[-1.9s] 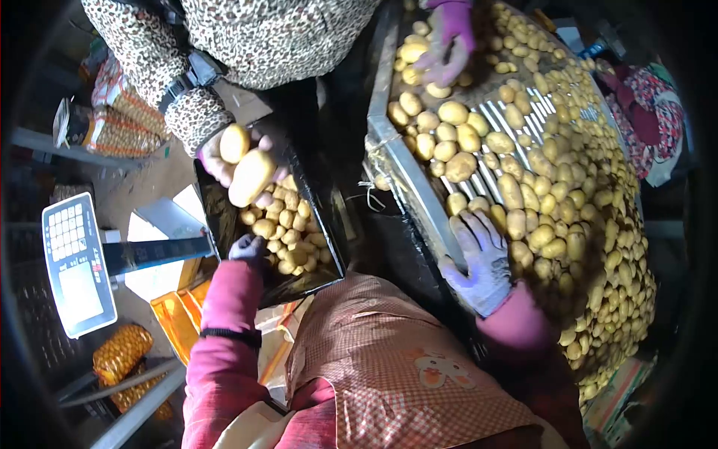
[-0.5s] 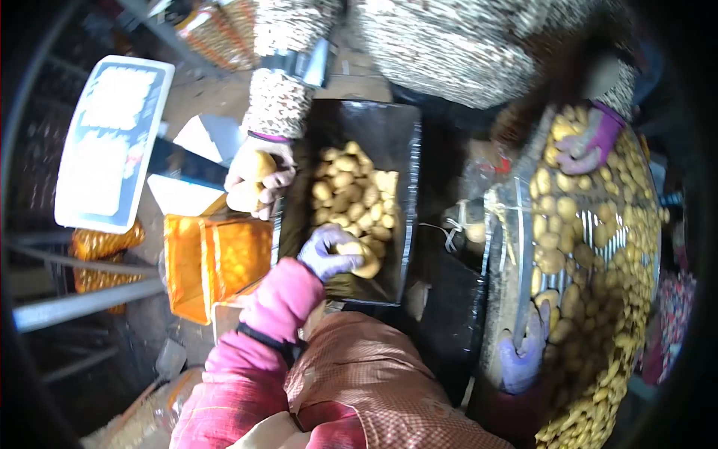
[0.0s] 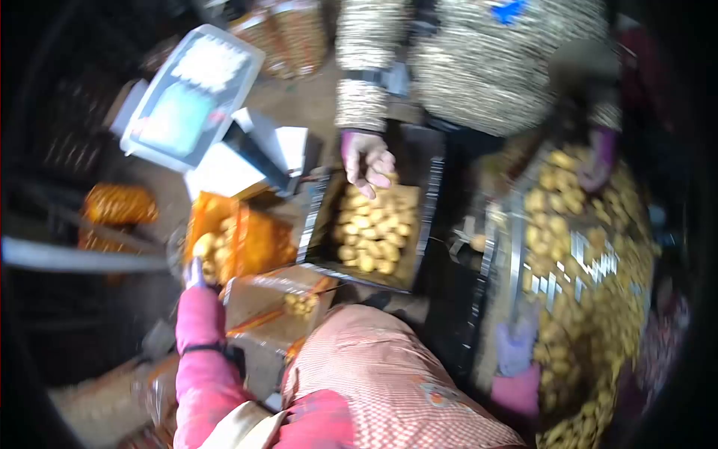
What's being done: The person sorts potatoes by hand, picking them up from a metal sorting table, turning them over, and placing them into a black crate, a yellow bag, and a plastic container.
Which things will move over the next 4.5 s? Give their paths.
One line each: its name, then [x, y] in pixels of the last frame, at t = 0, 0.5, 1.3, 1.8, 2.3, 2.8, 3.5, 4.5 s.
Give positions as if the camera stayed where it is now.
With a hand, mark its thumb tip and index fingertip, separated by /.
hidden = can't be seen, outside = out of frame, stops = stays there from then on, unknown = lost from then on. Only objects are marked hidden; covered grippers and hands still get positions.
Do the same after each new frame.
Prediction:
large brownish potato: hidden hidden hidden [577, 325] [546, 310] [547, 312] [538, 318] [525, 335]
large blemished yellow potato: hidden hidden [576, 373] [576, 373] [557, 336] [561, 339] [552, 346] [543, 354]
left hand: [193, 254]/[197, 255] [499, 304]/[503, 294] [547, 297]/[561, 285] [577, 325]/[577, 325] [559, 283]/[565, 310] [554, 279]/[567, 299] [547, 285]/[558, 301] [541, 309]/[548, 321]
right hand: [504, 326]/[519, 301] [562, 365]/[572, 356] [539, 360]/[569, 336] [558, 366]/[574, 351] [560, 350]/[573, 332] [538, 342]/[567, 323] [593, 306]/[595, 300] [581, 282]/[584, 268]

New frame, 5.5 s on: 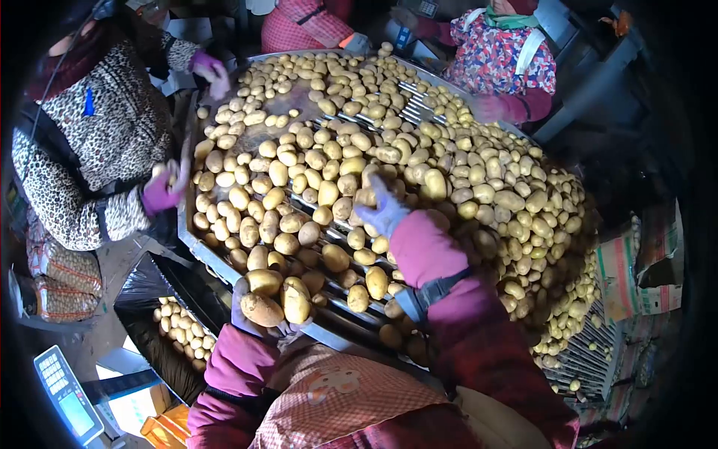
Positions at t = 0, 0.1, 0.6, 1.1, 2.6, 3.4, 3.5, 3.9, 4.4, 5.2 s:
large brownish potato: [261, 310] [263, 309] [253, 324] [215, 367] hidden hidden hidden hidden hidden hidden
large blemished yellow potato: [296, 300] [296, 298] [286, 311] [241, 347] hidden hidden hidden hidden hidden hidden
yellow oval potato: [263, 282] [263, 282] [252, 298] [204, 339] hidden hidden hidden hidden hidden hidden
long pale potato: [366, 199] [346, 220] [316, 239] [239, 305] hidden hidden hidden hidden hidden hidden
left hand: [237, 273]/[266, 257] [236, 278]/[270, 261] [231, 292]/[275, 284] [185, 334]/[207, 326] [186, 386]/[201, 373] [279, 375]/[296, 345] [334, 376]/[332, 344] [340, 323]/[340, 294] [336, 314]/[337, 292] [314, 284]/[332, 285]
right hand: [356, 206]/[372, 177] [340, 231]/[350, 196] [324, 260]/[324, 230] [231, 282]/[237, 305] [430, 242]/[437, 224] [398, 259]/[419, 219] [385, 260]/[403, 217] [336, 247]/[337, 213] [371, 206]/[374, 185] [359, 190]/[357, 180]

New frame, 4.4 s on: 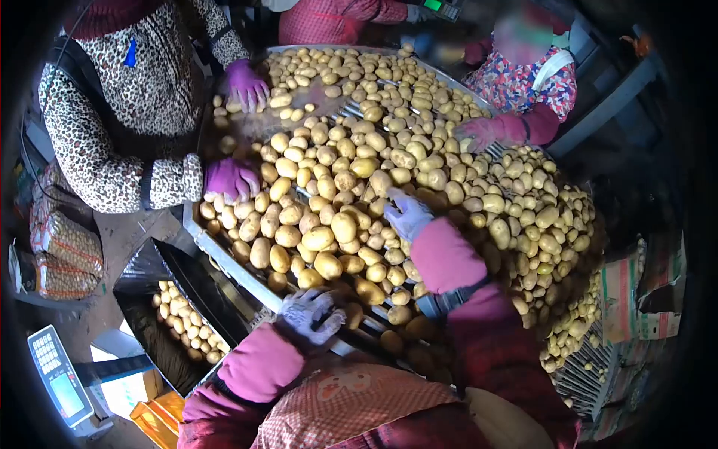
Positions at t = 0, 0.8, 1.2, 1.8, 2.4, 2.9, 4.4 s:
large rounded potato: hidden [333, 308] [329, 305] [331, 301] [332, 296] [296, 292] [208, 353]
yellow oval potato: hidden hidden hidden hidden [349, 190] [354, 197] [211, 372]
left hand: [341, 315]/[343, 293] [321, 282]/[338, 285] [321, 280]/[338, 283] [340, 289]/[341, 279] [336, 282]/[343, 272] [264, 277]/[296, 264] [171, 367]/[190, 353]
right hand: [383, 208]/[387, 187] [372, 191]/[371, 181] [411, 179]/[426, 160] [378, 173]/[394, 163] [343, 202]/[346, 179] [343, 206]/[347, 191] [208, 360]/[193, 342]

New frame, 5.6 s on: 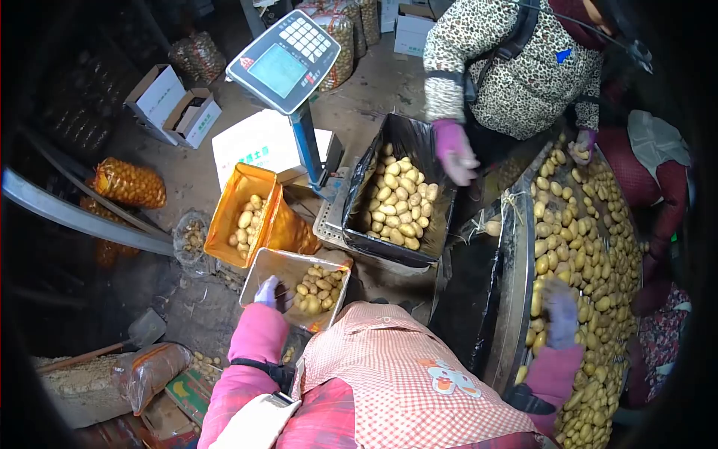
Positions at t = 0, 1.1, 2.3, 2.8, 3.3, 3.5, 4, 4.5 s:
large oval potato: hidden hidden hidden [564, 271] [563, 262] [559, 258] [560, 283] [557, 301]
long yellow potato: hidden hidden hidden hidden hidden hidden [556, 310] [552, 325]
left hand: [272, 276]/[279, 278] [542, 319]/[547, 316] [582, 259]/[578, 254] [569, 247]/[576, 259] [570, 239]/[573, 267] [563, 232]/[572, 264] [571, 257]/[574, 273] [570, 275]/[568, 290]
right hand: [549, 299]/[554, 282] [570, 262]/[578, 271] [587, 357]/[596, 360] [591, 323]/[590, 313] [578, 276]/[583, 273] [576, 285]/[579, 276] [584, 329]/[587, 320] [600, 351]/[604, 346]

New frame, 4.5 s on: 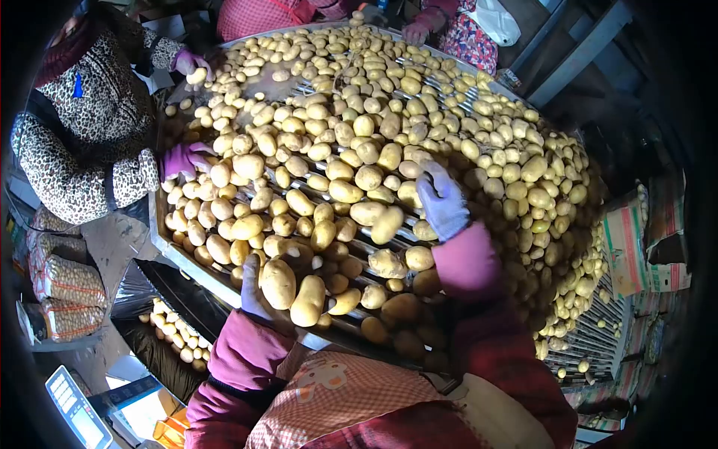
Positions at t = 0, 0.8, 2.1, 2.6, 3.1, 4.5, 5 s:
large oval potato: [277, 283] [266, 292] [197, 386] [191, 441] outside hidden hidden
long yellow potato: [307, 300] [294, 308] [223, 399] [209, 446] outside hidden hidden
tan oval potato: hidden [299, 262] [188, 360] [181, 416] outside hidden hidden
knobbly potato: [387, 264] hidden [204, 368] [193, 425] outside hidden hidden
left hand: [248, 255]/[277, 248] [247, 260]/[297, 252] [168, 372]/[194, 350] [170, 432]/[168, 416] outside [312, 341]/[310, 320] [291, 293]/[303, 273]
right hand: [420, 180]/[418, 167] [323, 267]/[308, 240] [202, 384]/[187, 350] [202, 404]/[188, 384] [248, 381]/[238, 360] [360, 203]/[365, 179] [340, 209]/[355, 190]

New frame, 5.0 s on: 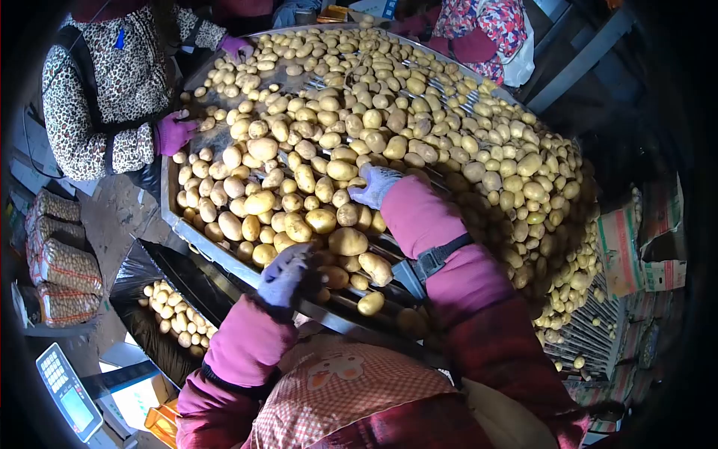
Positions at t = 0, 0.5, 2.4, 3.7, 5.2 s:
left hand: [303, 263]/[314, 246] [365, 244]/[368, 229] [310, 222]/[346, 206] [177, 434]/[181, 424] [356, 246]/[369, 243]
right hand: [349, 192]/[363, 177] [364, 205]/[369, 197] [370, 179]/[366, 163] [259, 284]/[247, 272] [361, 203]/[355, 167]

